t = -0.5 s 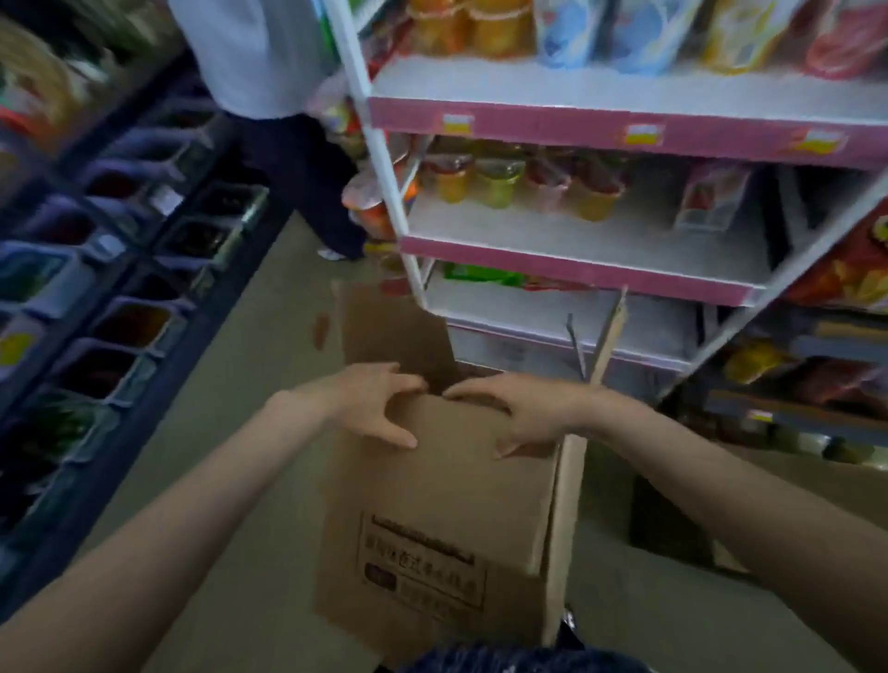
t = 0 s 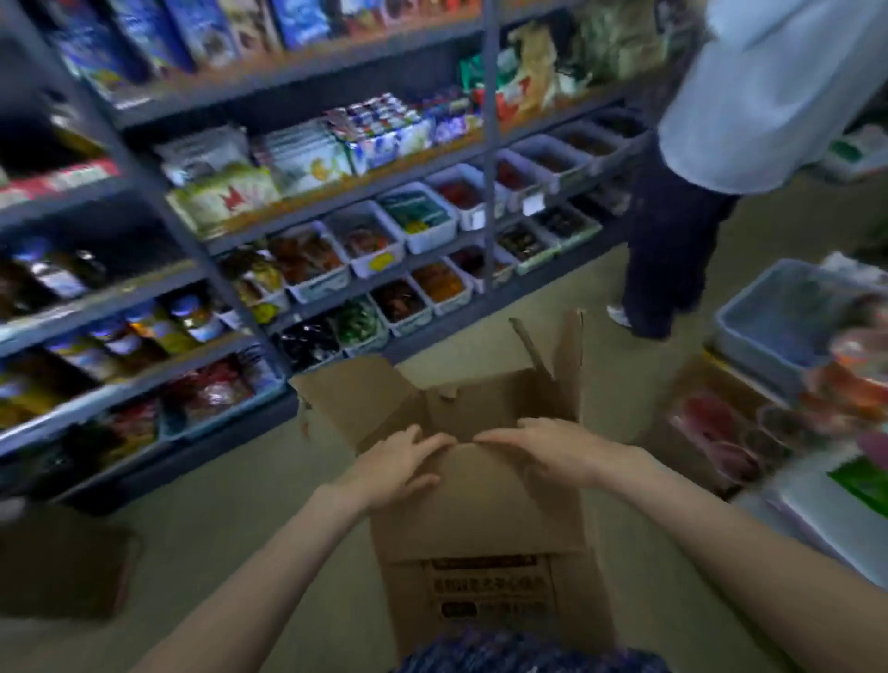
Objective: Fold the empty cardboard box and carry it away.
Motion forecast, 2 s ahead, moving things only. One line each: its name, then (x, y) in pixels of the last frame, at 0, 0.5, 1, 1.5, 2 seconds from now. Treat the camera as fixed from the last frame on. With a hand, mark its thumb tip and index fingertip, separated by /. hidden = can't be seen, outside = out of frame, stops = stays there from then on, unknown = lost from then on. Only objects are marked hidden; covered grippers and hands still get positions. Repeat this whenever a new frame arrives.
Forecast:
open brown cardboard box with printed label: (479, 502) (255, 390) outside outside outside
left hand: (445, 466)/(459, 430) (211, 389)/(213, 361) outside outside outside
right hand: (520, 454)/(466, 423) (260, 343)/(217, 354) outside outside outside

